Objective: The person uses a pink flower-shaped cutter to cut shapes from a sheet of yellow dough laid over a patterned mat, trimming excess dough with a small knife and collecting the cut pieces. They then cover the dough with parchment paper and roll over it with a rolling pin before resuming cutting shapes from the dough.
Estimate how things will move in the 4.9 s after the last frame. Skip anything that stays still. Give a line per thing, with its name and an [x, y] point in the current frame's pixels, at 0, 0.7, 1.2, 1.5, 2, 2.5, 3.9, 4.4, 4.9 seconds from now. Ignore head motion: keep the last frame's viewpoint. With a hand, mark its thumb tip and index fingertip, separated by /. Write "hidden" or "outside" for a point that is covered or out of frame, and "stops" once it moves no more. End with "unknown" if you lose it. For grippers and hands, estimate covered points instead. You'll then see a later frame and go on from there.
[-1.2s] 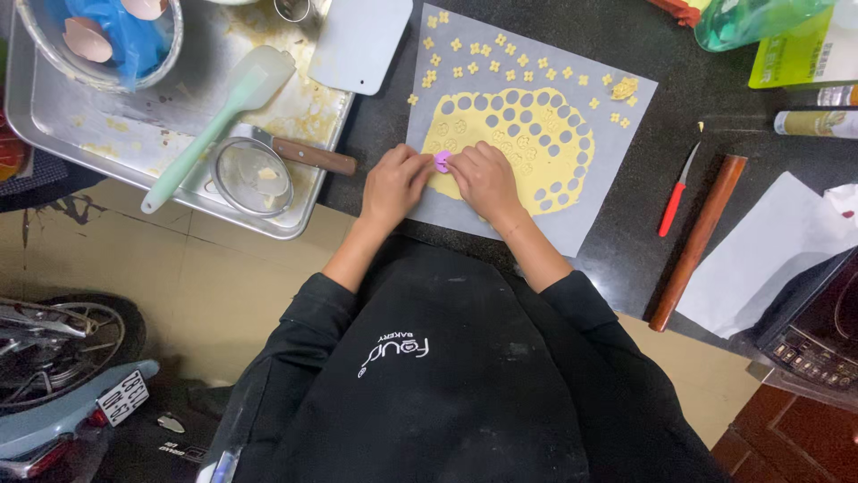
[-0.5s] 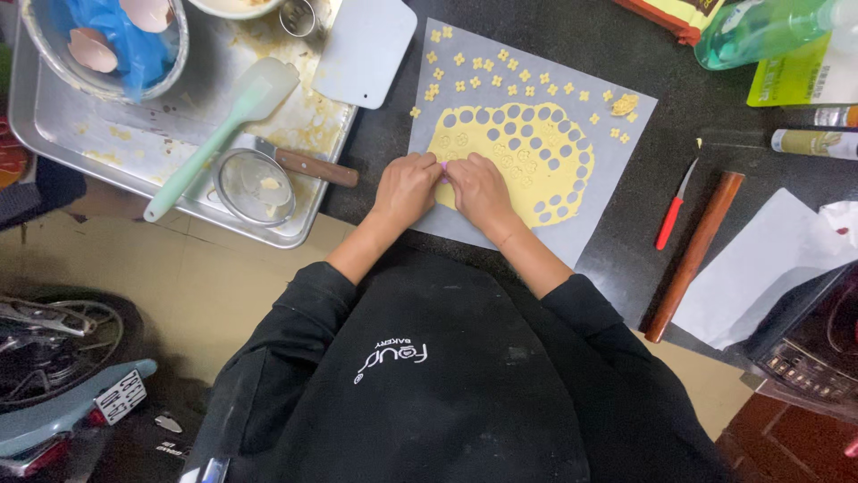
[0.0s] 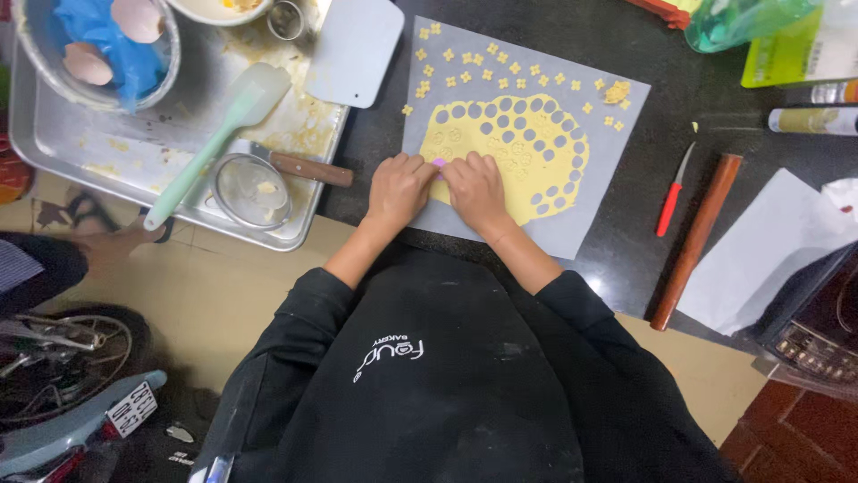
small pink flower-shaped cutter: [438, 164] [436, 185] [434, 184] [434, 185] [434, 187] [482, 184] hidden [473, 151] [486, 175]
left hand: [431, 174]/[435, 170] [425, 191]/[424, 184] [425, 192]/[427, 189] [421, 194]/[425, 191] [423, 197]/[428, 188] [399, 202]/[403, 193] [463, 155]/[465, 157] [461, 152]/[465, 146] [426, 179]/[428, 171]
right hand: [445, 174]/[443, 171] [442, 191]/[443, 187] [438, 189]/[440, 189] [440, 190]/[439, 193] [443, 198]/[439, 192] [489, 190]/[492, 191] [481, 155]/[478, 161] [478, 156]/[479, 155] [489, 181]/[494, 180]

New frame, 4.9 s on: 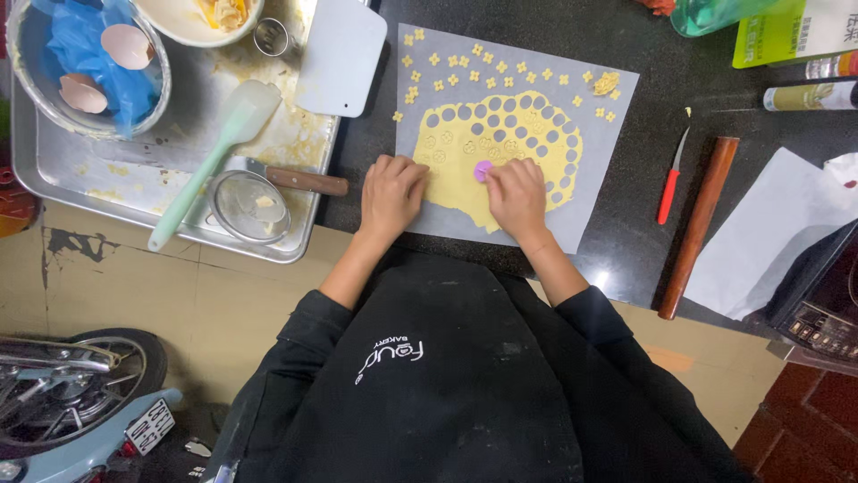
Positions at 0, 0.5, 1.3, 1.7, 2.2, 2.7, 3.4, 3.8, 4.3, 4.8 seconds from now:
small pink flower-shaped cutter: [483, 170] [457, 164] [458, 165] [459, 166] [479, 168] [475, 165] [468, 167] [486, 161] [449, 176] [453, 176]
left hand: [423, 179]/[425, 171] [445, 170]/[443, 164] [445, 169]/[450, 166] [445, 171]/[448, 160] [427, 188]/[428, 178] [466, 170]/[467, 165] [460, 169]/[460, 170] [429, 156]/[434, 144] [425, 181]/[426, 175] [444, 181]/[447, 175]
right hand: [487, 176]/[491, 175] [463, 169]/[467, 168] [460, 170]/[460, 168] [463, 174]/[465, 175] [484, 175]/[487, 174] [477, 172]/[479, 169] [473, 173]/[469, 167] [488, 170]/[492, 170] [454, 184]/[458, 182] [450, 184]/[454, 176]

